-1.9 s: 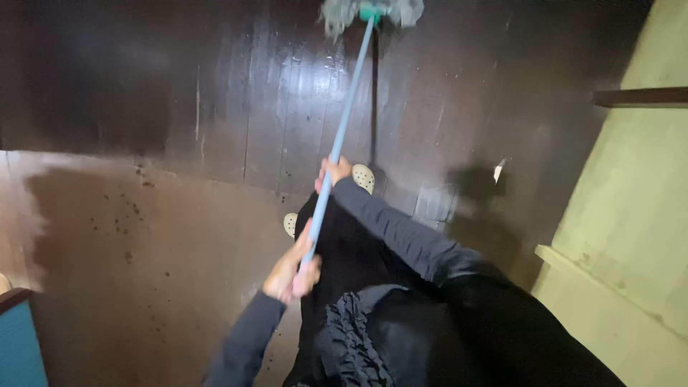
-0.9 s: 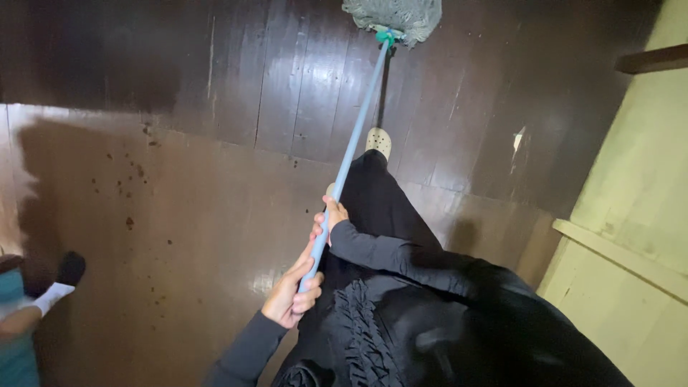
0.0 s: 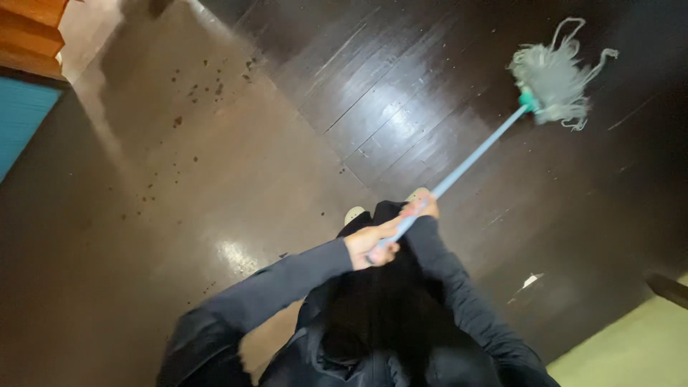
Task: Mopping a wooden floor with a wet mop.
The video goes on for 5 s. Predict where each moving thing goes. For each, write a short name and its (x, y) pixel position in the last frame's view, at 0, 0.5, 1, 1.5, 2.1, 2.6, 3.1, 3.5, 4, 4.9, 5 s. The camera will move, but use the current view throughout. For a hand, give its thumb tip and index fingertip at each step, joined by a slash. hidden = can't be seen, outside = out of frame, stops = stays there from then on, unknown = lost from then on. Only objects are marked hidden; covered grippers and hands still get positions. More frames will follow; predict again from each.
string mop with light blue handle: (476, 156) (487, 148) (509, 136) (481, 162) (512, 150) (507, 160) (524, 150) (442, 201) (522, 130) (456, 90) (444, 85)
left hand: (398, 231)/(409, 217) (426, 211)/(433, 199) (437, 199)/(442, 200) (416, 222)/(422, 213) (437, 205)/(440, 212) (432, 205)/(427, 218) (451, 198)/(458, 201) (361, 258)/(368, 257) (449, 182)/(447, 187) (394, 154)/(400, 154) (382, 143)/(386, 150)
right hand: (434, 193)/(423, 199) (454, 181)/(441, 181) (469, 169)/(456, 170) (436, 189)/(430, 190) (462, 182)/(449, 191) (452, 182)/(444, 190) (477, 175)/(479, 169) (390, 225)/(406, 223) (472, 157)/(486, 157) (424, 131)/(441, 127) (416, 117)/(429, 117)

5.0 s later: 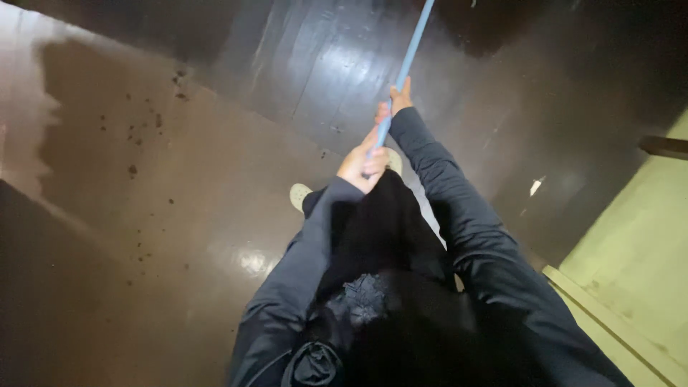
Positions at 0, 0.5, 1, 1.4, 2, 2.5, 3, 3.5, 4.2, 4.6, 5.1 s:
string mop with light blue handle: (415, 43) (295, 165) (325, 54) (282, 151) (282, 61) (201, 167) (193, 54) (153, 106) (88, 156) (91, 156) (84, 81)
left hand: (374, 135)/(380, 140) (231, 291)/(234, 296) (289, 158)/(301, 147) (234, 279)/(241, 281) (251, 162)/(260, 148) (139, 295)/(159, 281) (147, 158)/(164, 143) (92, 229)/(106, 225) outside outside (23, 201)/(48, 185)
right hand: (393, 86)/(405, 79) (274, 224)/(295, 203) (314, 103)/(329, 96) (265, 213)/(285, 192) (281, 111)/(301, 97) (196, 227)/(221, 206) (200, 105)/(224, 92) (165, 172)/(186, 152) (82, 212)/(81, 217) (95, 208)/(92, 211) (110, 137)/(125, 116)

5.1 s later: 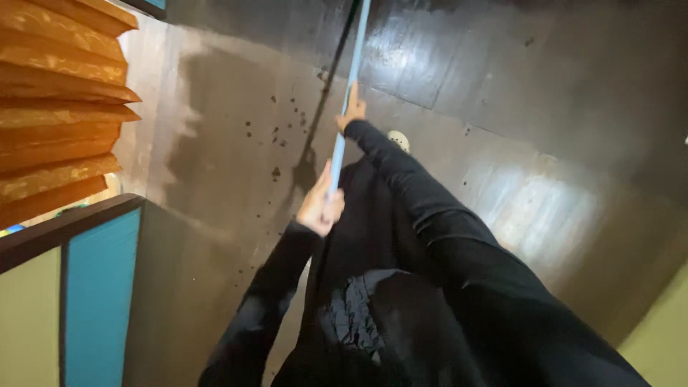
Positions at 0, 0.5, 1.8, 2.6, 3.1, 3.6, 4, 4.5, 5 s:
string mop with light blue handle: (358, 54) (332, 165) (336, 179) (387, 116) (407, 109) (460, 30) (415, 158) (415, 175) (428, 136)
left hand: (327, 176)/(331, 161) (265, 292)/(275, 275) (262, 316)/(266, 300) (335, 220)/(344, 204) (364, 207)/(366, 193) (435, 120)/(433, 107) (386, 270)/(383, 250) (377, 300)/(376, 291) (408, 227)/(407, 207)
right hand: (338, 118)/(354, 94) (275, 233)/(296, 236) (288, 235)/(315, 234) (355, 157)/(349, 162) (374, 152)/(365, 161) (435, 65)/(424, 76) (397, 192)/(381, 201) (372, 230)/(367, 243) (402, 162)/(391, 176)

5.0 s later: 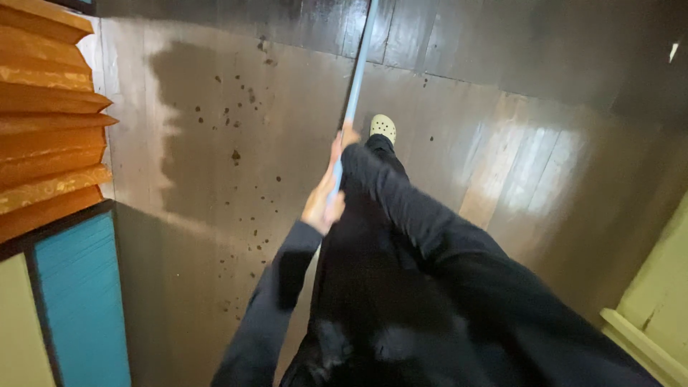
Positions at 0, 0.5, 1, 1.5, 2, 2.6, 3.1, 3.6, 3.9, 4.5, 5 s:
string mop with light blue handle: (357, 81) (329, 182) (366, 58) (357, 162) (429, 5) (402, 119) outside (402, 155) (403, 165) (415, 117) (391, 164)
left hand: (332, 176)/(335, 158) (286, 321)/(296, 307) (344, 162)/(344, 148) (309, 297)/(312, 272) (394, 116)/(393, 104) (361, 251)/(362, 230) (434, 81)/(437, 74) (359, 290)/(364, 264) (365, 295)/(366, 270) (375, 240)/(379, 221) (350, 293)/(351, 269)
right hand: (348, 120)/(339, 136) (301, 248)/(299, 266) (354, 97)/(347, 107) (329, 219)/(321, 232) (407, 60)/(421, 47) (376, 181)/(372, 178) (436, 30)/(449, 16) (374, 199)/(384, 188) (373, 211)/(384, 198) (384, 164)/(398, 150) (357, 209)/(353, 212)

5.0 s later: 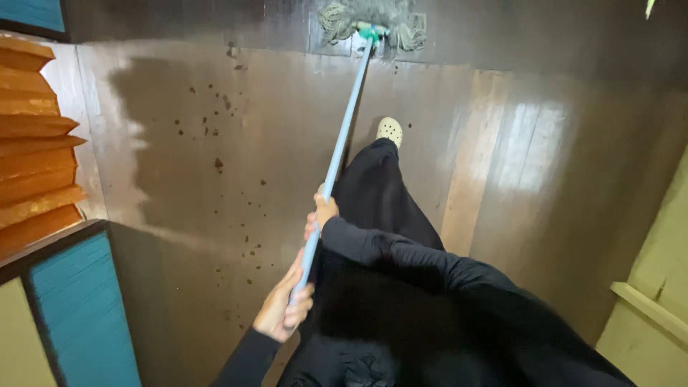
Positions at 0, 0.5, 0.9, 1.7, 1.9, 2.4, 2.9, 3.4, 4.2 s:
string mop with light blue handle: (340, 146) (392, 20) (390, 80) (420, 27) (411, 109) (416, 97) (400, 126) (409, 140) (438, 132)
left hand: (298, 271)/(304, 250) (364, 135)/(361, 123) (353, 205)/(354, 192) (405, 122)/(407, 104) (398, 229)/(392, 205) (402, 201)/(405, 180) (380, 228)/(380, 210) (385, 264)/(385, 241) (423, 265)/(413, 247)
right hand: (318, 196)/(317, 200) (377, 73)/(389, 59) (359, 149)/(375, 136) (412, 66)/(406, 89) (399, 164)/(388, 172) (396, 140)/(388, 154) (376, 168)/(373, 174) (376, 197)/(373, 207) (395, 204)/(391, 214)

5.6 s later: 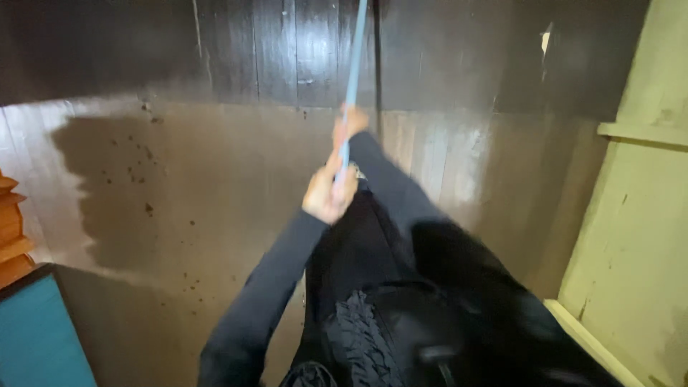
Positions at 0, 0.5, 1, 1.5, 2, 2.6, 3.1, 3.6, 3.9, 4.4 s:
string mop with light blue handle: (356, 62) (347, 140) (338, 238) (354, 123) (323, 277) (359, 126) (392, 164) (425, 80) (439, 76) (438, 104)
left hand: (336, 158)/(347, 144) (332, 242)/(339, 224) (313, 368)/(321, 340) (341, 212)/(349, 212) outside (339, 217)/(347, 222) (383, 306)/(383, 283) (416, 181)/(422, 199) (448, 190)/(435, 161) (436, 241)/(425, 212)
right hand: (348, 104)/(342, 112) (347, 178)/(352, 163) (325, 287)/(340, 267) (348, 159)/(358, 141) (305, 326)/(300, 337) (348, 153)/(339, 166) (373, 229)/(367, 241) (398, 128)/(394, 143) (415, 115)/(425, 106) (403, 176)/(415, 157)

